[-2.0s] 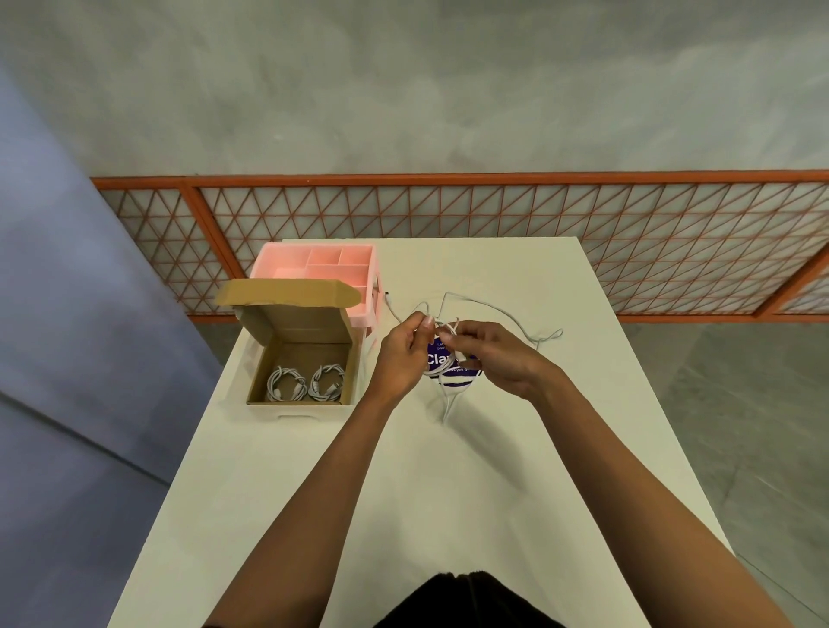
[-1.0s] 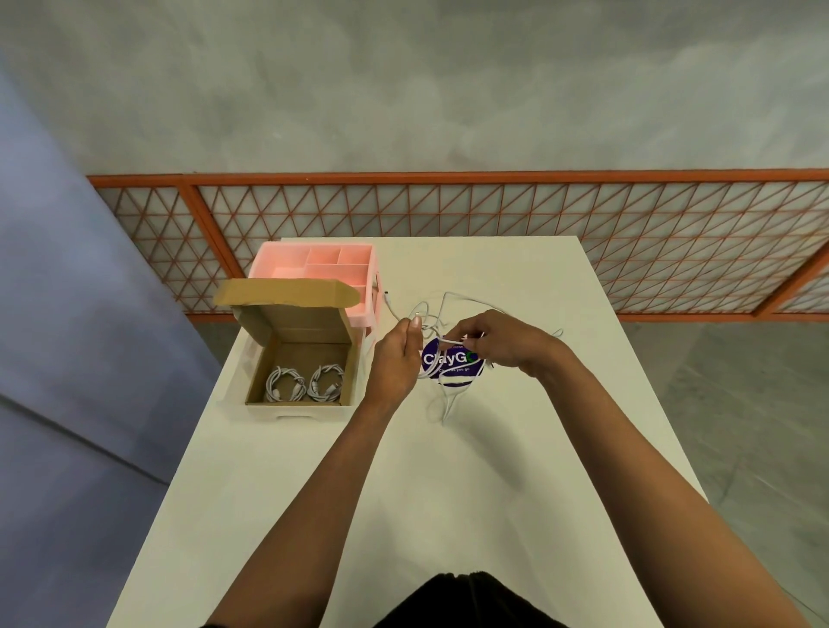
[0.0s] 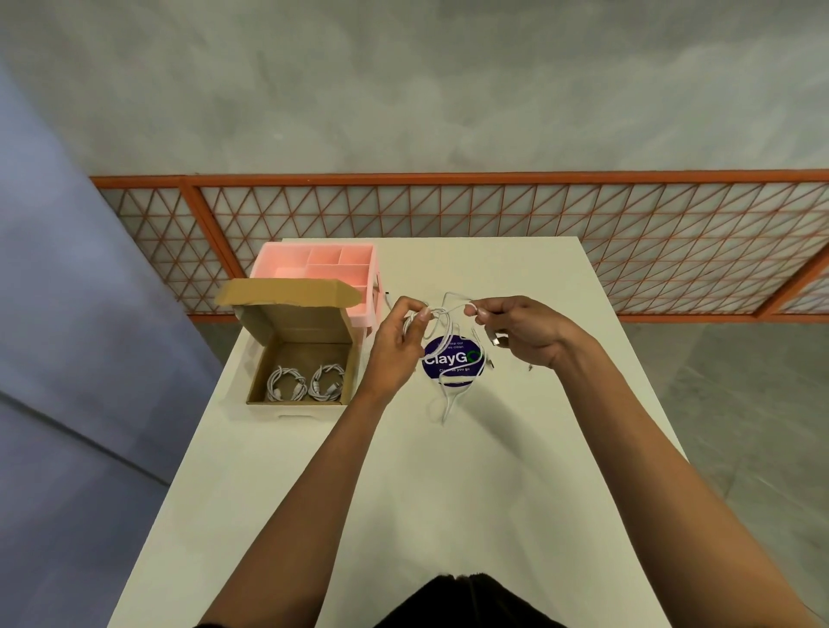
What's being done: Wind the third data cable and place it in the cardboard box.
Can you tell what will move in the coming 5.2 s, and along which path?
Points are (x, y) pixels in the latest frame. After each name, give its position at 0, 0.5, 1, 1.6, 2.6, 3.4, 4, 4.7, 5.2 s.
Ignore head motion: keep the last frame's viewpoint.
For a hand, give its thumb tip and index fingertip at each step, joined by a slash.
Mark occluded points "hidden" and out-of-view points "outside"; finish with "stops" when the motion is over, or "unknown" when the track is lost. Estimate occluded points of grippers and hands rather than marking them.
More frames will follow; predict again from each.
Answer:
left hand: (428, 308)/(429, 316) (452, 320)/(454, 323) (445, 305)/(451, 310) (434, 308)/(436, 315) (426, 313)/(423, 325) (448, 322)/(440, 315) (441, 337)/(437, 329) (428, 328)/(433, 331) (429, 335)/(430, 333)
right hand: (474, 317)/(463, 315) (477, 311)/(464, 314) (473, 313)/(461, 310) (455, 318)/(439, 319) (460, 335)/(455, 315) (450, 347)/(445, 347) (451, 341)/(454, 336) (447, 342)/(443, 340) (459, 340)/(449, 338)

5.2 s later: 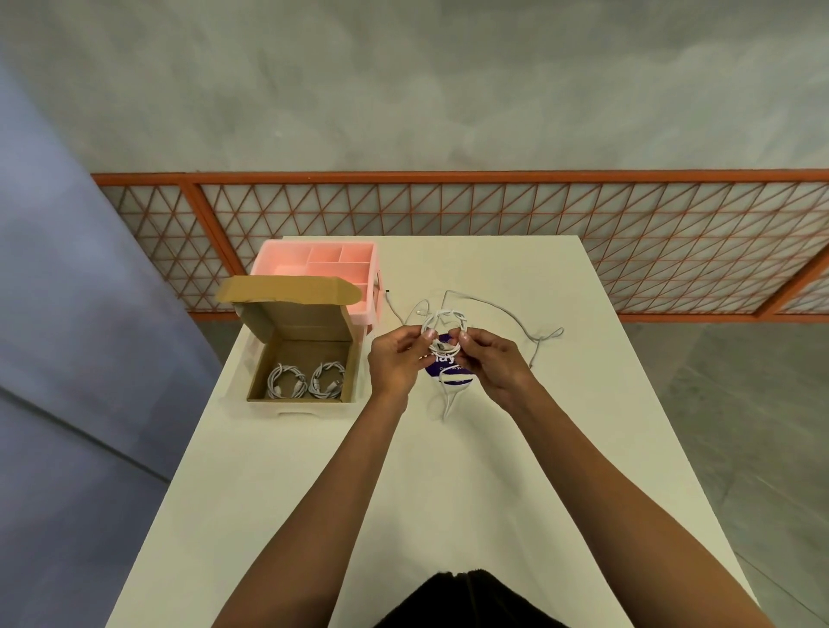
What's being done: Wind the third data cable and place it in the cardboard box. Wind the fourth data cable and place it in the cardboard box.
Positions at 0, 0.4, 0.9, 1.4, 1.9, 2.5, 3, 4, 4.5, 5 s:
white USB data cable: (446, 333) (446, 343) (442, 337) (386, 370) (297, 369) (292, 350) stops
white USB data cable: (453, 385) (453, 385) (453, 385) (453, 385) (453, 385) (453, 385) (453, 385) (453, 385) (458, 365) (470, 371)
left hand: (429, 332)/(431, 331) (437, 343)/(440, 345) (432, 343)/(435, 344) (377, 376)/(375, 374) (251, 378)/(250, 377) (272, 400)/(236, 384) (267, 400)/(233, 381) (328, 370)/(324, 364) (435, 373)/(428, 369) (449, 382)/(437, 381)
right hand: (459, 338)/(449, 336) (459, 341)/(447, 342) (456, 336)/(449, 331) (398, 368)/(397, 369) (312, 366)/(317, 366) (300, 348)/(306, 354) (299, 348)/(318, 353) (360, 361)/(363, 367) (486, 346)/(479, 342) (467, 345)/(461, 337)

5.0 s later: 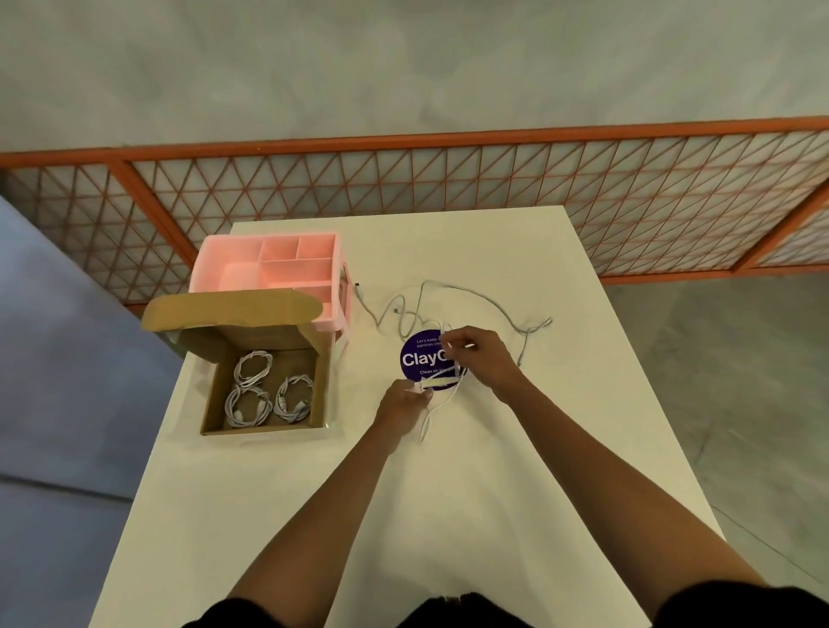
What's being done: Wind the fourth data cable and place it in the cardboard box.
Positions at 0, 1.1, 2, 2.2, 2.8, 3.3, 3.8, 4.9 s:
white USB data cable: (453, 377) (533, 386) (483, 341) (496, 362) (519, 349) (454, 369) (510, 369) (517, 390)
left hand: (431, 391)/(418, 388) (496, 403)/(490, 386) (473, 341)/(483, 374) (447, 359)/(442, 391) (419, 388)/(425, 407) (481, 280)/(504, 316) (441, 265)/(459, 278) (405, 284)/(432, 277)
right hand: (449, 352)/(442, 342) (528, 286)/(512, 275) (522, 278)/(502, 268) (567, 252)/(539, 236) (561, 192)/(546, 180) (502, 242)/(473, 238) (484, 265)/(466, 257) (437, 357)/(449, 395)

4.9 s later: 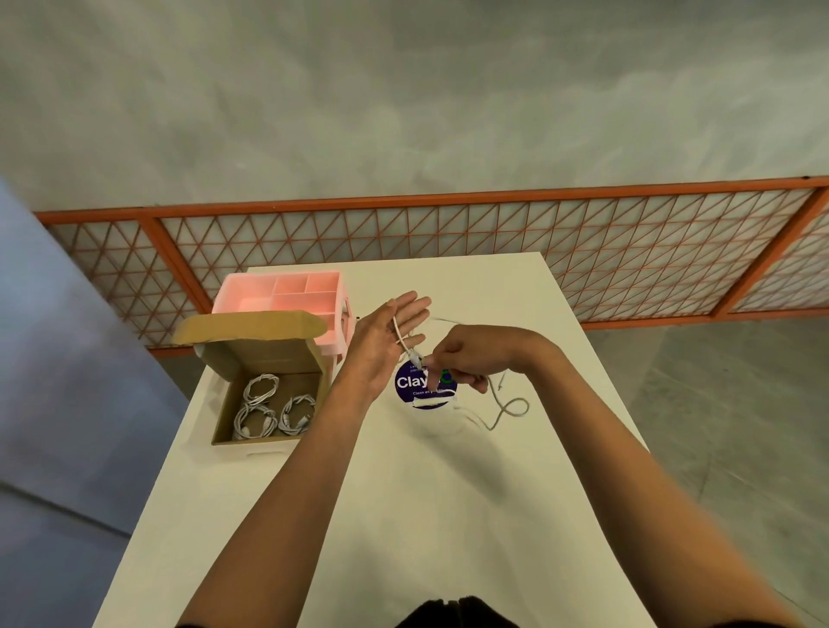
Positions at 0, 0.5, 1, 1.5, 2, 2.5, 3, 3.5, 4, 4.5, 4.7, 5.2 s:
white USB data cable: (494, 391) (446, 346) (441, 343) (434, 341) (435, 368) (416, 370) (428, 359) (434, 357) (432, 364) (434, 348) stops
left hand: (397, 300)/(419, 295) (433, 327)/(463, 336) (419, 330)/(442, 348) (415, 331)/(416, 349) (412, 320)/(432, 306) (408, 313)/(407, 296) (430, 347)/(446, 342) (425, 344)/(459, 350) (421, 340)/(419, 359) (407, 330)/(403, 351) (413, 326)/(410, 349) (419, 318)/(417, 338)
right hand: (422, 355)/(432, 388) (425, 315)/(442, 330) (440, 305)/(469, 310) (465, 292)/(473, 312) (453, 338)/(450, 362) (420, 388)/(425, 420) (435, 315)/(461, 346) (444, 301)/(459, 330) (442, 329)/(440, 359) (439, 320)/(442, 354) (445, 318)/(461, 343) (448, 306)/(447, 343)

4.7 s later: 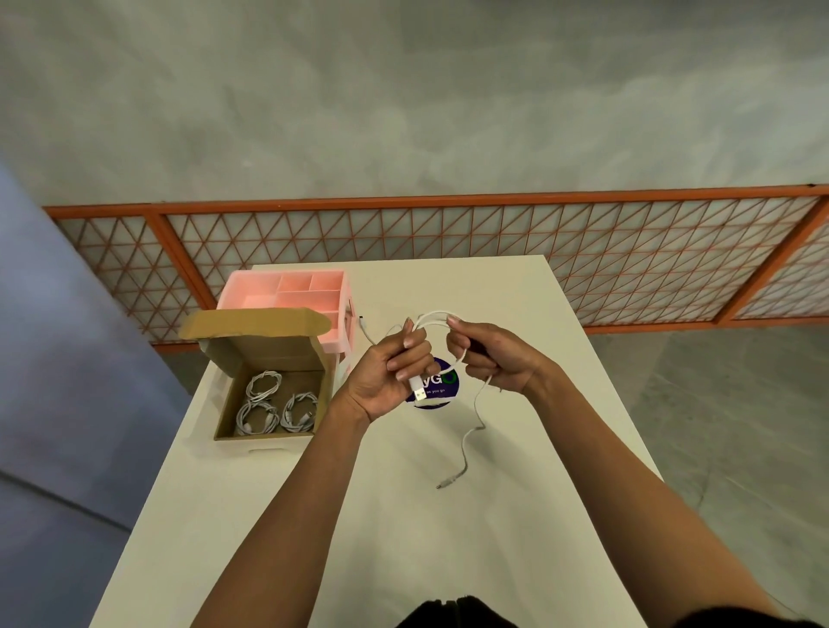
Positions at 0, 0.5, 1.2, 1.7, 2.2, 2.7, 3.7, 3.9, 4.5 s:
white USB data cable: (442, 346) (437, 345) (416, 351) (408, 348) (424, 366) (429, 362) (432, 360) (429, 353) (426, 344)
left hand: (417, 325)/(414, 347) (423, 316)/(421, 337) (402, 319)/(421, 306) (404, 313)/(419, 301) (438, 340)/(458, 356) (424, 335)/(451, 350) (426, 332)/(416, 356) (411, 325)/(410, 352) (409, 311)/(405, 337)
right hand: (449, 318)/(465, 342) (452, 305)/(450, 342) (439, 366)/(442, 387) (424, 370)/(442, 402) (436, 342)/(450, 354) (442, 305)/(442, 324) (437, 345)/(438, 363) (441, 342)/(442, 355) (439, 322)/(442, 350)

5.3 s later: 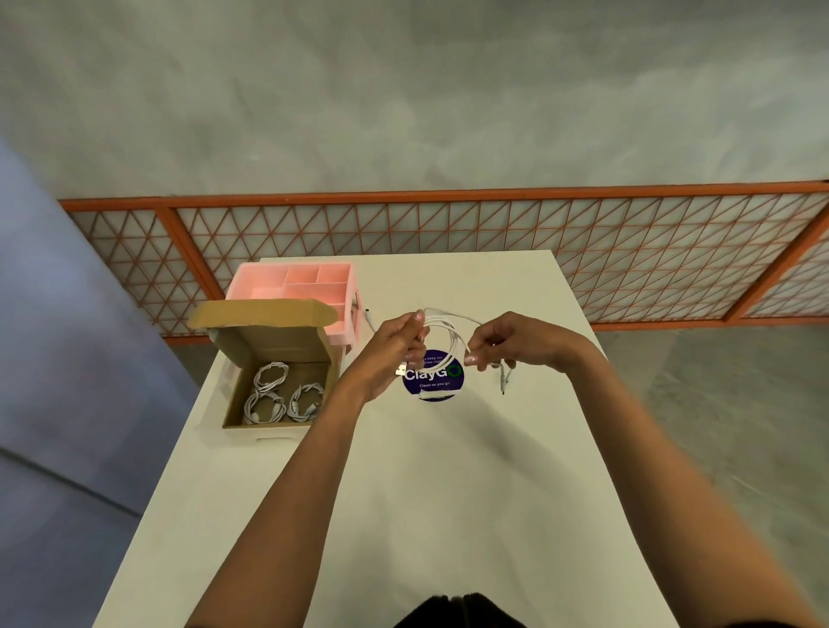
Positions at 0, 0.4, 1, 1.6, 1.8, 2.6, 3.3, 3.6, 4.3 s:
white USB data cable: (438, 346) (460, 363) (444, 347) (441, 351) (440, 352) (440, 356) (442, 357) (442, 351) (437, 341)
left hand: (424, 314)/(418, 338) (452, 329)/(445, 358) (432, 321)/(429, 345) (429, 320)/(425, 345) (424, 320)/(422, 344) (434, 320)/(440, 347) (446, 328)/(450, 340) (447, 325)/(454, 335) (440, 316)/(447, 324)
right hand: (467, 361)/(470, 365) (472, 310)/(477, 310) (458, 327)/(456, 342) (453, 351)/(466, 343) (452, 354)/(460, 355) (466, 322)/(443, 331) (473, 322)/(462, 330) (479, 317)/(467, 325) (464, 303)/(454, 304)

